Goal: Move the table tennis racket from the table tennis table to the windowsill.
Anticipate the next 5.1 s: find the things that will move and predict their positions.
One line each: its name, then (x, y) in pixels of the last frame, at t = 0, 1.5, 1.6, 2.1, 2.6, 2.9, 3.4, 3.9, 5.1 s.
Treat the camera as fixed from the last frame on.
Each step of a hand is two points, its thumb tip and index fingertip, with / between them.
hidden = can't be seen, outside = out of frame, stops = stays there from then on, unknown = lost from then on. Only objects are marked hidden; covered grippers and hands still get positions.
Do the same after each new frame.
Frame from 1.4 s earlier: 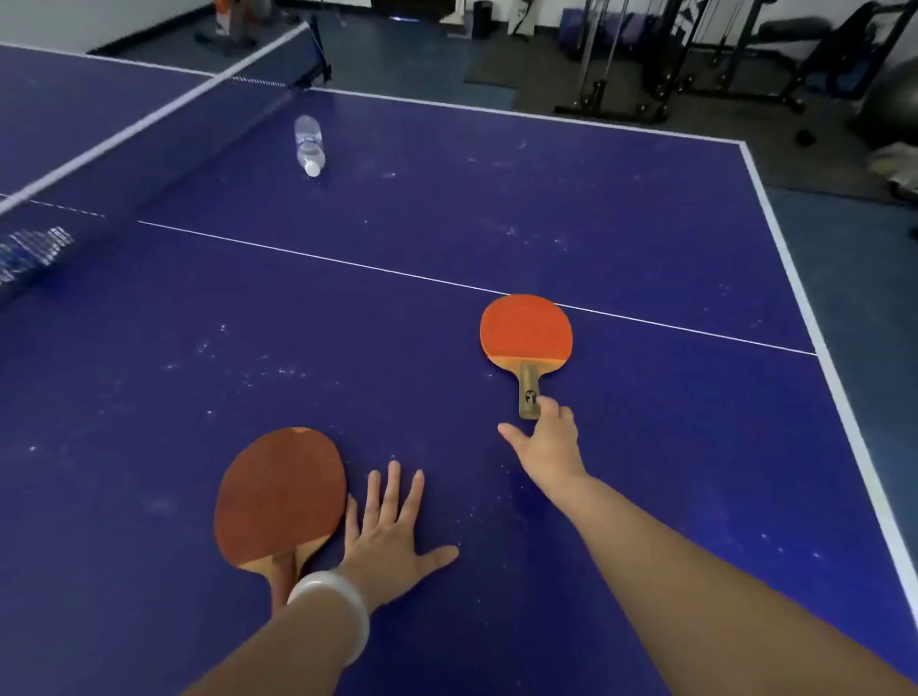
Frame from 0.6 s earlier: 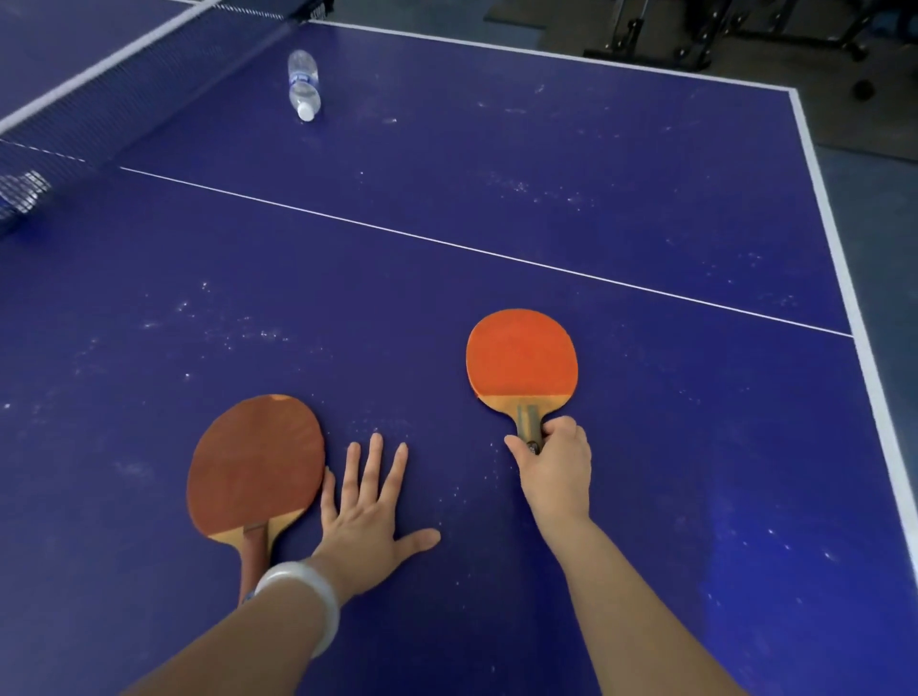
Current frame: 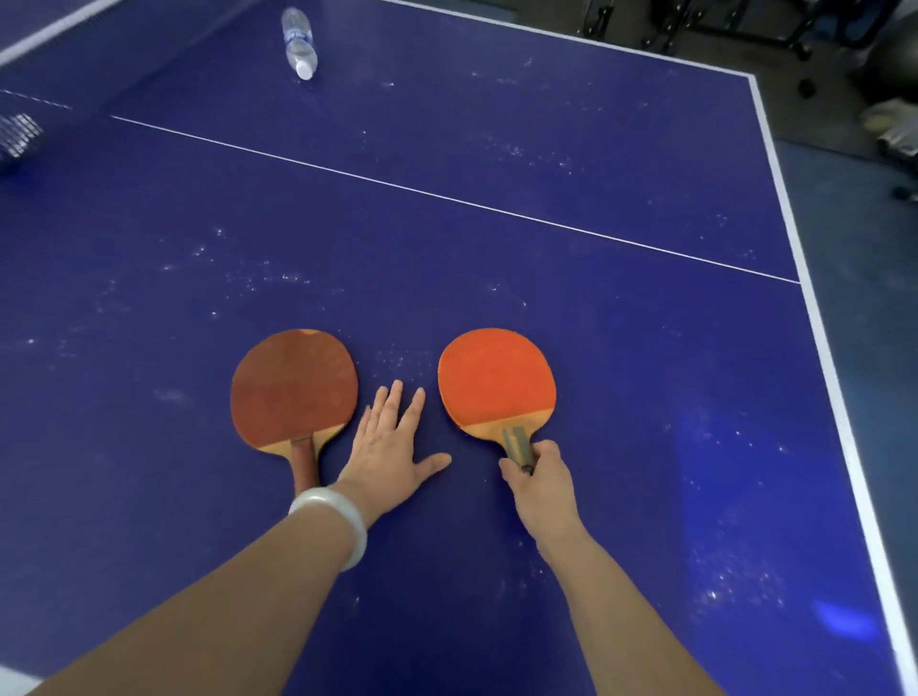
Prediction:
bright red table tennis racket: (496, 383) (383, 434) (363, 435) outside hidden hidden hidden hidden hidden
dark red table tennis racket: (294, 392) (285, 418) (265, 429) outside hidden hidden hidden hidden hidden
left hand: (447, 448)/(417, 383) (306, 497)/(290, 511) (291, 508)/(273, 533) outside unknown
right hand: (505, 457)/(519, 454) (390, 510)/(403, 518) (377, 514)/(394, 523) outside/(25, 686) unknown

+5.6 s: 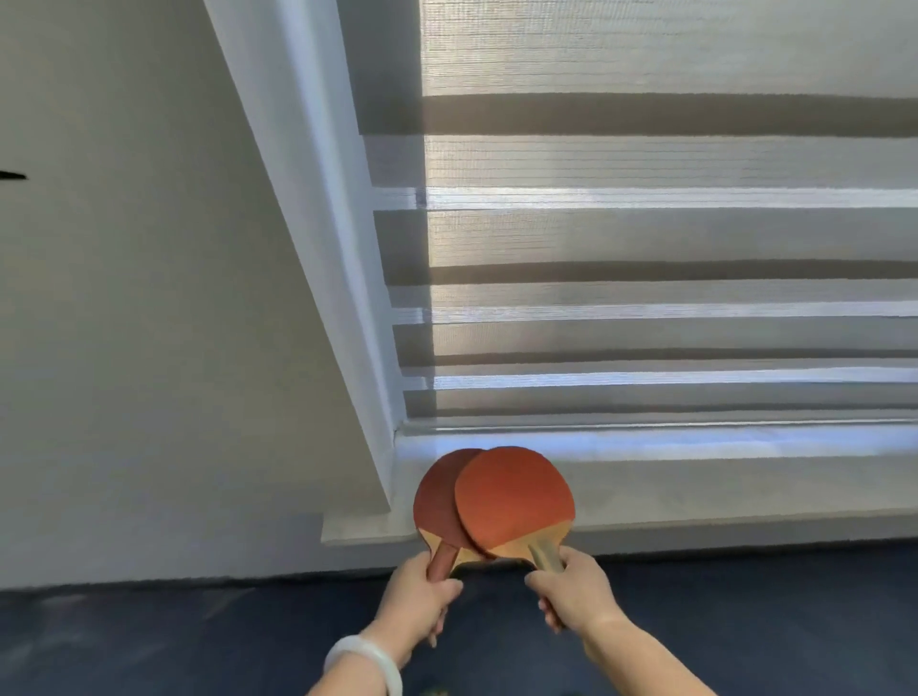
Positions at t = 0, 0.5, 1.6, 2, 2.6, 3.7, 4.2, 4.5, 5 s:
bright red table tennis racket: (515, 501) (493, 482) (472, 478) (470, 478) (469, 479) hidden hidden hidden hidden
dark red table tennis racket: (439, 501) (435, 495) (432, 503) (430, 504) (444, 548) hidden hidden hidden hidden
left hand: (454, 585)/(444, 585) (471, 568)/(463, 553) (453, 581)/(450, 545) (446, 580)/(444, 544) (444, 568)/(445, 539) unknown
right hand: (538, 585)/(536, 577) (506, 560)/(515, 552) (479, 558)/(485, 544) (474, 563)/(484, 544) (497, 571)/(504, 555) unknown

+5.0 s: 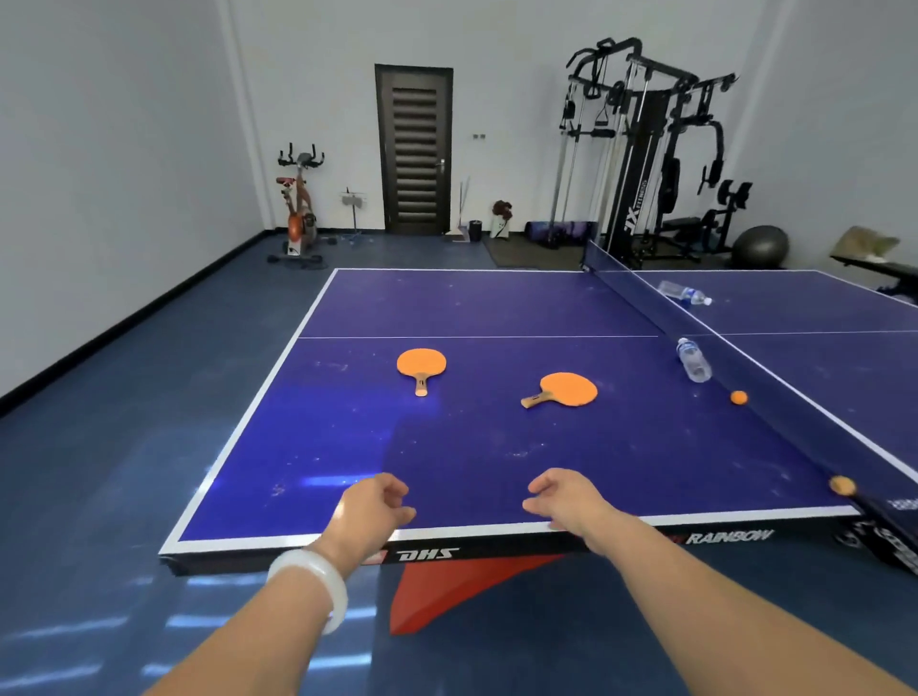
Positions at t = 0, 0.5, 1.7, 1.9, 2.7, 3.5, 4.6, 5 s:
orange table tennis racket: (568, 389) (568, 389) (565, 376) (542, 371) (475, 368) (472, 371) (487, 384) (556, 398)
orange table tennis racket: (422, 363) (422, 363) (422, 363) (422, 363) (422, 363) (423, 367) (434, 391) (501, 395)
left hand: (409, 511)/(405, 494) (455, 445)/(451, 436) (483, 394)/(469, 381) (475, 394)/(455, 378) (436, 387)/(423, 379) (433, 386)/(416, 384) (429, 413)/(424, 413) (481, 421)/(482, 421)
right hand: (524, 504)/(530, 492) (528, 449)/(532, 444) (528, 391)/(555, 402) (522, 399)/(541, 401) (473, 397)/(475, 400) (468, 398)/(476, 403) (475, 416)/(478, 423) (537, 437)/(539, 443)

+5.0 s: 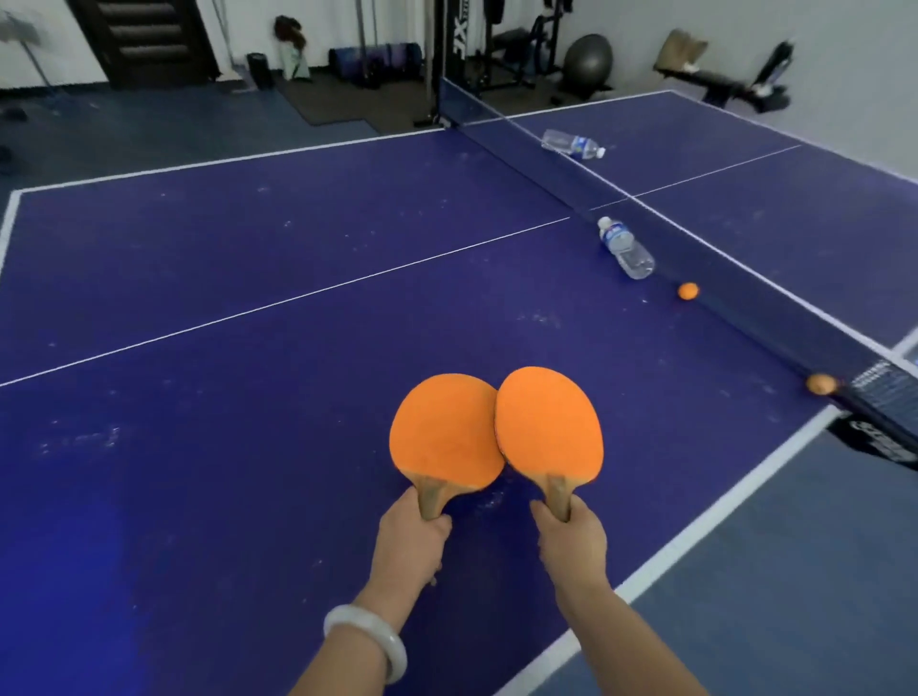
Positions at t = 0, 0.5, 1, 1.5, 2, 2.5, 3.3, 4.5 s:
orange table tennis racket: (549, 428) outside hidden hidden hidden hidden hidden hidden
orange table tennis racket: (446, 433) outside hidden hidden hidden hidden hidden hidden
left hand: (440, 518)/(441, 518) outside outside unknown
right hand: (539, 506)/(552, 526) outside unknown

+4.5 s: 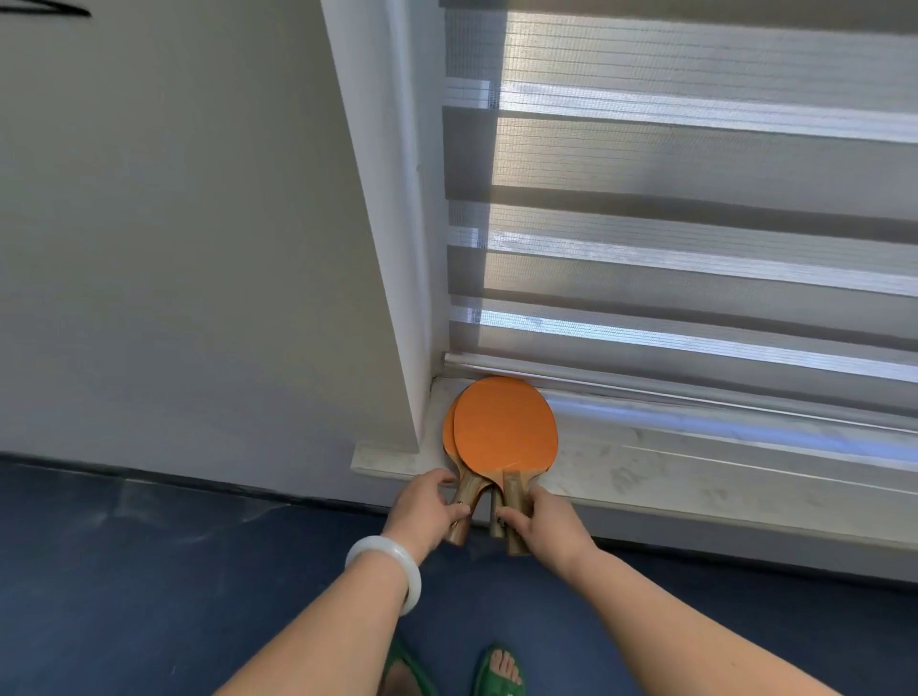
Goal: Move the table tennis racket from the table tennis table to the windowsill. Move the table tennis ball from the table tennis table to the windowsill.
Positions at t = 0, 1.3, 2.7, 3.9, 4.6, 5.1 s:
right hand: (499, 506)/(515, 513) outside unknown

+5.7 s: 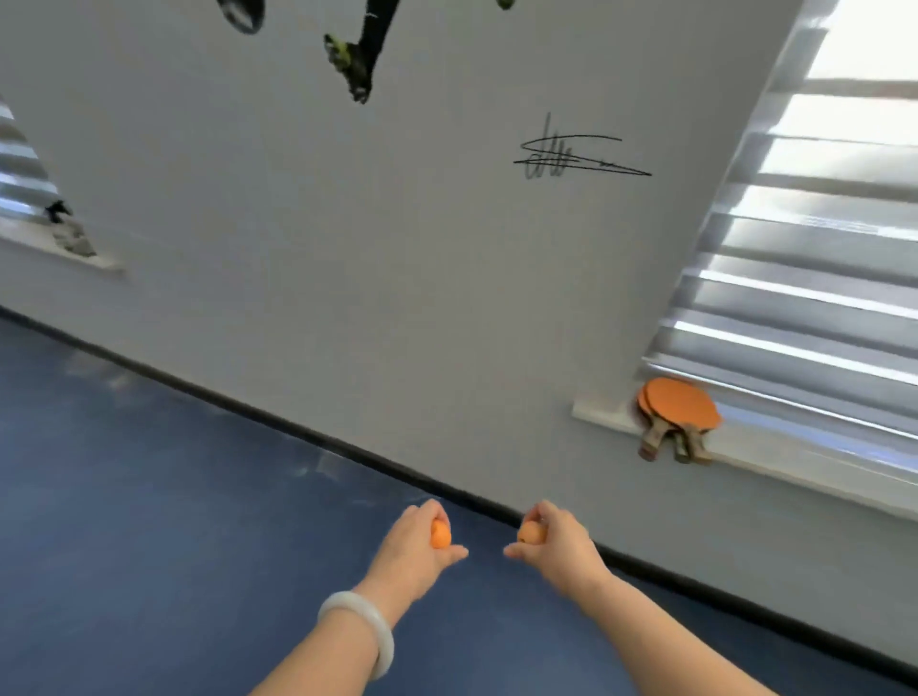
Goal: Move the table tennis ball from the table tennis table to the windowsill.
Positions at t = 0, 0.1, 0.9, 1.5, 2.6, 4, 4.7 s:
pale orange table tennis ball: (531, 532) (580, 526) (675, 429) (688, 397) hidden (644, 378) (644, 378)
bright orange table tennis ball: (440, 534) (497, 506) (627, 378) (692, 352) (667, 348) (681, 340) (659, 373)
left hand: (465, 542)/(447, 533) (514, 524)/(498, 512) (620, 406)/(619, 391) (673, 385)/(666, 375) (651, 378)/(637, 369) (662, 379)/(652, 364) (471, 456)/(469, 459)
right hand: (508, 557)/(528, 541) (555, 542)/(577, 530) (652, 433)/(669, 424) (686, 396)/(686, 385) (672, 390)/(669, 375) (675, 405)/(669, 389) (525, 461)/(524, 455)

